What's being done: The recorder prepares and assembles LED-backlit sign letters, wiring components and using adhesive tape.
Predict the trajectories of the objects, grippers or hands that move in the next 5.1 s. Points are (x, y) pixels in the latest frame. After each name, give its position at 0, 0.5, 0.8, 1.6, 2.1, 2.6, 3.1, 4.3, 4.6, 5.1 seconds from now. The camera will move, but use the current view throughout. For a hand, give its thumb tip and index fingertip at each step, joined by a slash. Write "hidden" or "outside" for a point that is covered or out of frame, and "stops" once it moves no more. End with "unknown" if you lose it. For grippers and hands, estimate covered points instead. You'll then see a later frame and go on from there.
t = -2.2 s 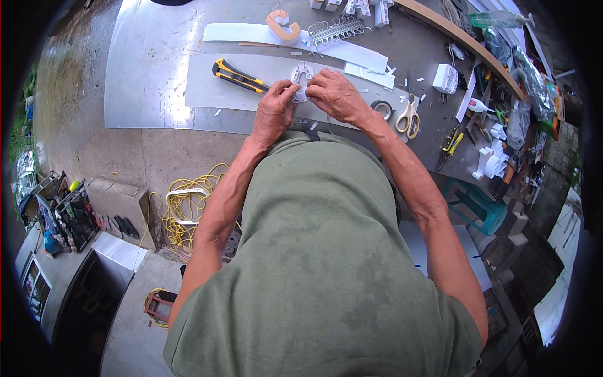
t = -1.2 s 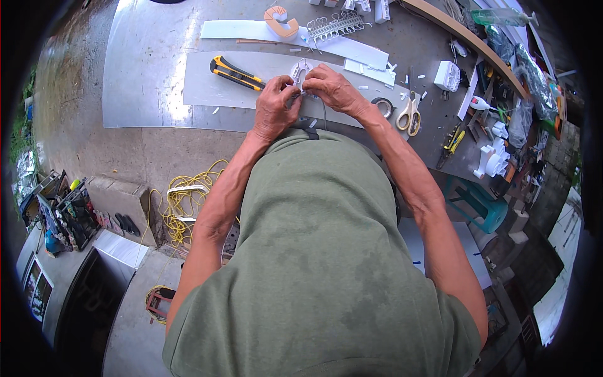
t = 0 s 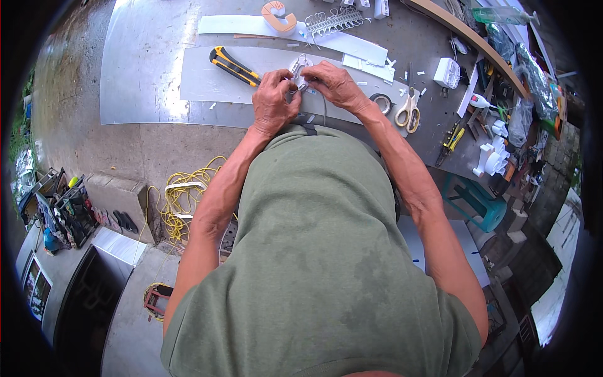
right hand: (310, 86)/(301, 73) (310, 86)/(302, 74) (313, 90)/(304, 86) (316, 91)/(304, 87) (317, 93)/(305, 86) (314, 96)/(302, 86) (319, 94)/(305, 84) (306, 94)/(302, 88) (323, 91)/(313, 77) (306, 101)/(304, 91)

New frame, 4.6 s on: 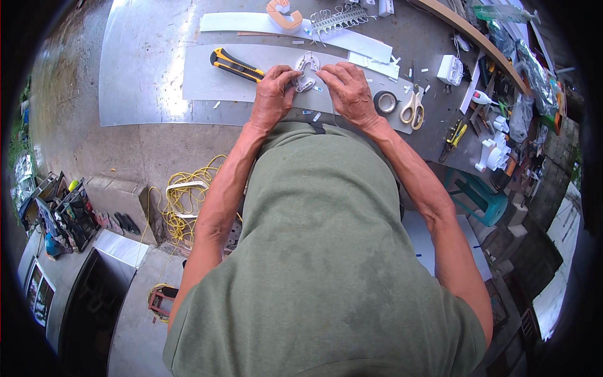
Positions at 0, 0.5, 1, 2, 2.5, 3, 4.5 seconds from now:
left hand: (294, 89)/(300, 73) (296, 89)/(301, 73) (309, 90)/(308, 79) (312, 88)/(311, 81) (313, 88)/(311, 81) (312, 88)/(313, 81) (289, 80)/(289, 62)
right hand: (328, 88)/(318, 74) (312, 98)/(310, 88) (320, 91)/(323, 82) (327, 86)/(328, 81) (327, 85)/(325, 80) (320, 79)/(326, 83) (339, 78)/(336, 70)

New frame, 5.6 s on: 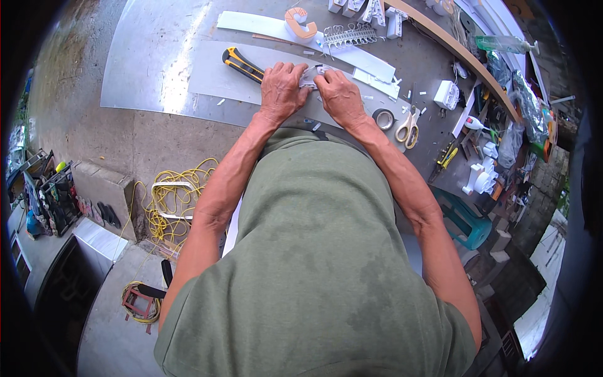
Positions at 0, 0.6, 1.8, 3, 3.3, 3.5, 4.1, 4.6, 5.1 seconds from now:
left hand: (307, 89)/(306, 69) (313, 88)/(307, 74) (314, 88)/(305, 74) (315, 88)/(306, 78) (315, 88)/(306, 77) (315, 89)/(306, 75) (314, 89)/(306, 75) (310, 91)/(304, 73) (297, 79)/(306, 73)
right hand: (322, 89)/(319, 85) (321, 88)/(324, 83) (334, 87)/(324, 79) (321, 83)/(326, 81) (326, 83)/(328, 81) (328, 85)/(330, 82) (323, 86)/(325, 82) (323, 88)/(325, 83) (302, 96)/(304, 87)

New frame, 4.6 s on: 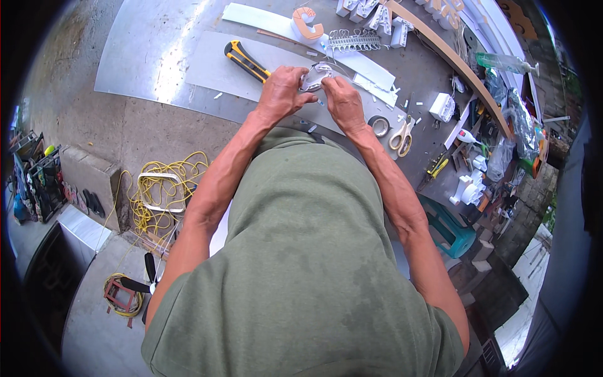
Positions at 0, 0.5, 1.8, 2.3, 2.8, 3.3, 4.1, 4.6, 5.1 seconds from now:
left hand: (309, 92)/(304, 73) (297, 79)/(306, 73) (302, 84)/(305, 76) (301, 84)/(305, 75) (302, 87)/(306, 75) (302, 87)/(305, 74) (302, 85)/(304, 74) (297, 85)/(305, 73) (294, 76)/(303, 70)
right hand: (322, 90)/(325, 85) (301, 96)/(303, 87) (319, 89)/(304, 82) (309, 89)/(305, 85) (308, 84)/(311, 85) (317, 86)/(311, 80) (312, 89)/(306, 84) (307, 89)/(306, 84) (314, 86)/(313, 80)

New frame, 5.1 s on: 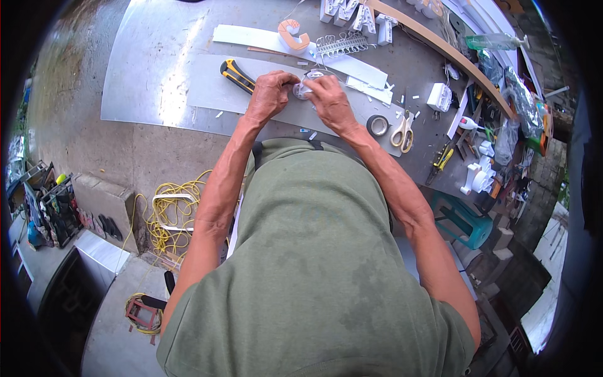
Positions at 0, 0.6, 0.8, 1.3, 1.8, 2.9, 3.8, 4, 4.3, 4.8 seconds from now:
C-shaped backing plate with wired LEDs: (308, 85) (307, 87) (310, 93) (318, 92) (319, 92) (330, 66) (317, 87) (321, 90) (354, 70) (400, 44)
white letter C shell with tan face: (292, 37) (296, 35) (290, 37) (270, 55) (284, 63) (315, 60) (316, 89) (320, 91) (352, 71) (400, 47)
left hand: (289, 87)/(297, 81) (313, 52)/(282, 19) (301, 51)/(279, 22) (272, 81)/(267, 40) (262, 59)/(285, 51) (308, 65)/(323, 58) (318, 58)/(324, 93) (323, 58)/(326, 97) (324, 54)/(334, 90) (287, 79)/(289, 79)
right hand: (309, 95)/(308, 89) (319, 98)/(317, 95) (320, 104)/(322, 100) (326, 105)/(331, 99) (326, 107)/(331, 99) (328, 81)/(338, 73) (332, 107)/(332, 86) (334, 111)/(334, 89) (357, 91)/(367, 79) (390, 49)/(402, 50)

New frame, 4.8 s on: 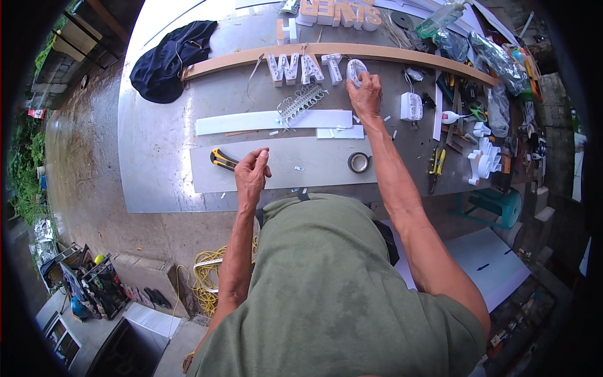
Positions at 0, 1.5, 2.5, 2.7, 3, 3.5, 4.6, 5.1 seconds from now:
white letter H shell with tan face: (286, 31) (286, 34) (284, 19) (277, 11) (283, 37) (308, 143) (311, 164) (320, 147)
white H-shaped backing plate: hidden hidden (288, 30) (283, 22) (286, 55) (300, 151) (300, 164) (298, 149)
left hand: (266, 151)/(269, 148) (283, 30)/(274, 36) (279, 20)/(275, 20) (265, 13)/(265, 14) (285, 62)/(274, 48) (307, 155)/(291, 122) (298, 165)/(303, 147) (297, 154)/(300, 143)
right hand: (348, 81)/(360, 77) (302, 28)/(306, 35) (283, 16)/(288, 18) (283, 8)/(284, 10) (304, 43)/(300, 44) (324, 153)/(328, 134) (313, 171)/(315, 156) (324, 155)/(327, 140)

